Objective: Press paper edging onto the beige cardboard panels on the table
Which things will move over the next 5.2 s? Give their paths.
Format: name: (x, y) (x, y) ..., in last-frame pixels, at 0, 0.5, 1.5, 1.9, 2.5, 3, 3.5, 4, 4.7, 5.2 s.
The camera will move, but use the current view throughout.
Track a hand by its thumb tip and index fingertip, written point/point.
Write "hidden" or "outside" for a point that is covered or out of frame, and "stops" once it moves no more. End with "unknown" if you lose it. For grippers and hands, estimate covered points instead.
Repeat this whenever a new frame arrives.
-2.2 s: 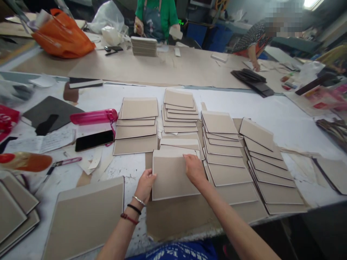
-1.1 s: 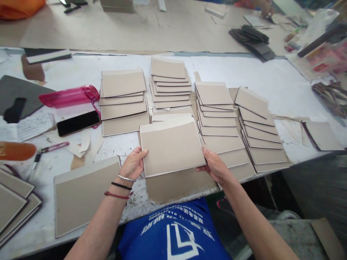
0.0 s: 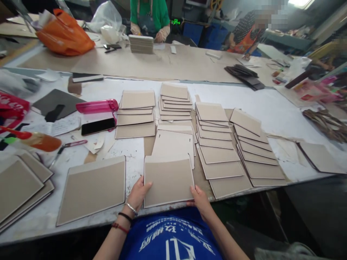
beige cardboard panel with paper edging: (168, 181) (169, 177) (169, 175) (171, 175) (171, 174) (167, 178) (166, 186) (167, 191) (157, 181) (154, 173)
left hand: (154, 182)/(152, 175) (161, 181)/(155, 170) (165, 174)/(158, 162) (165, 174)/(158, 162) (164, 173)/(156, 162) (144, 184)/(144, 179) (141, 191)/(142, 186) (138, 201)/(138, 196) (134, 186)/(133, 182) (130, 176)/(137, 173)
right hand: (189, 187)/(187, 189) (190, 185)/(187, 189) (173, 175)/(173, 161) (175, 172)/(176, 158) (180, 168)/(181, 156) (191, 176)/(190, 170) (196, 180)/(191, 179) (199, 188)/(193, 189) (185, 179)/(183, 164) (186, 174)/(172, 170)

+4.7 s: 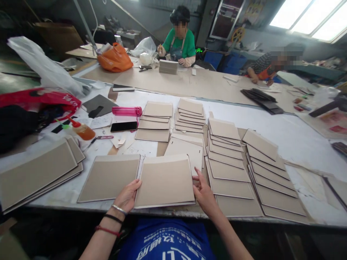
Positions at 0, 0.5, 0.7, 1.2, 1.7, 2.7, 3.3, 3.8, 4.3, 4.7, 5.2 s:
beige cardboard panel with paper edging: (165, 181) (164, 173) (162, 172) (163, 177) (121, 173) (114, 172) (110, 172) (112, 175) (113, 174) (113, 175) (114, 171)
left hand: (145, 181)/(145, 178) (143, 172)/(149, 170) (144, 169)/(150, 169) (144, 174)/(148, 170) (100, 175)/(104, 171) (114, 170)/(107, 162) (101, 171)/(95, 162) outside outside/(73, 252) (89, 185)/(82, 177) (104, 171)/(95, 165)
right hand: (191, 184)/(191, 170) (193, 180)/(181, 174) (192, 180)/(181, 174) (181, 180)/(179, 180) (140, 172)/(139, 176) (121, 173)/(121, 161) (117, 172)/(119, 158) (93, 188)/(92, 172) (73, 201)/(74, 184) (113, 167)/(112, 154) (118, 181)/(115, 169)

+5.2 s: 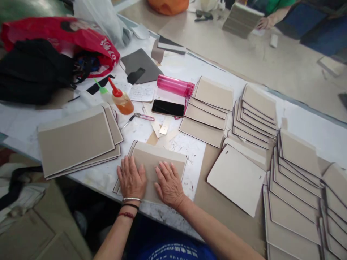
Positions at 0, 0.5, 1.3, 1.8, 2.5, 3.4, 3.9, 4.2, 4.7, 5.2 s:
beige cardboard panel with paper edging: (155, 172) (153, 180) (157, 190) (161, 181) (161, 175) (158, 171) (159, 173) (159, 178) (163, 185) (166, 182)
left hand: (143, 168)/(134, 157) (162, 208)/(153, 185) (165, 223)/(167, 211) (175, 209)/(176, 202) (156, 173)/(152, 161) (156, 170)/(150, 156) (154, 170)/(148, 158) (166, 200)/(161, 179) (172, 215)/(170, 196) (166, 213)/(172, 198)
right hand: (158, 186)/(157, 170) (183, 172)/(182, 176) (187, 175)/(187, 181) (188, 176)/(187, 180) (183, 175)/(187, 164) (171, 171)/(172, 159) (189, 183)/(184, 177) (188, 191)/(183, 197) (189, 198)/(185, 203) (182, 186)/(179, 197)

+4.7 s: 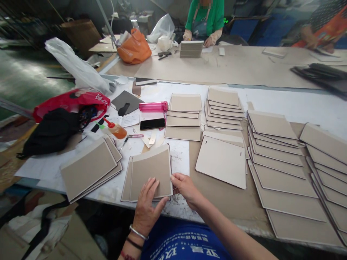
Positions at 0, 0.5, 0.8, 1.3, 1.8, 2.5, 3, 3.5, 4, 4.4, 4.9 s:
beige cardboard panel with paper edging: (151, 174) (154, 170) (158, 170) (160, 175) (161, 176) (154, 163) (157, 168) (156, 175) (149, 172) (146, 168) (151, 176)
left hand: (164, 196)/(159, 182) (155, 191)/(157, 179) (160, 190)/(160, 179) (170, 191)/(170, 182) (169, 192)/(169, 182) (144, 181)/(144, 180) (158, 190)/(156, 177) (157, 191)/(158, 181) (151, 178)/(143, 169) (151, 178)/(144, 168) (160, 198)/(158, 184)
right hand: (169, 177)/(171, 184) (165, 171)/(163, 179) (168, 172)/(167, 178) (177, 180)/(178, 182) (178, 180)/(178, 183) (155, 169)/(156, 171) (164, 171)/(163, 174) (177, 186)/(177, 185) (156, 181)/(156, 171) (156, 180)/(155, 171) (180, 181)/(177, 181)

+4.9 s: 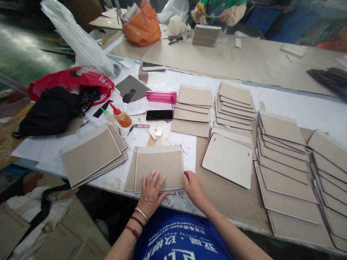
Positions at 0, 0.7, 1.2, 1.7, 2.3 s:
beige cardboard panel with paper edging: (159, 169) (166, 170) (163, 170) (166, 166) (169, 161)
beige panel with pale slotted back: (228, 160) (228, 160) (228, 160) (228, 160) (222, 164)
right hand: (186, 176)/(183, 176) (184, 187)/(178, 177) (177, 178)/(175, 178) (238, 174)/(238, 169) (241, 184)/(244, 188)

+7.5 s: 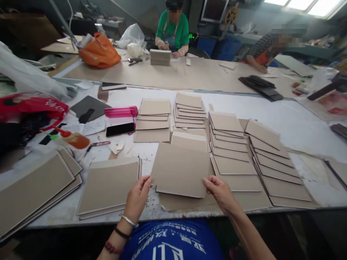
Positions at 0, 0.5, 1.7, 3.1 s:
left hand: (150, 179)/(149, 177) (160, 183)/(157, 189) stops
right hand: (204, 178)/(209, 186) (201, 183)/(204, 188) (198, 182)/(200, 182) (199, 182)/(200, 183)

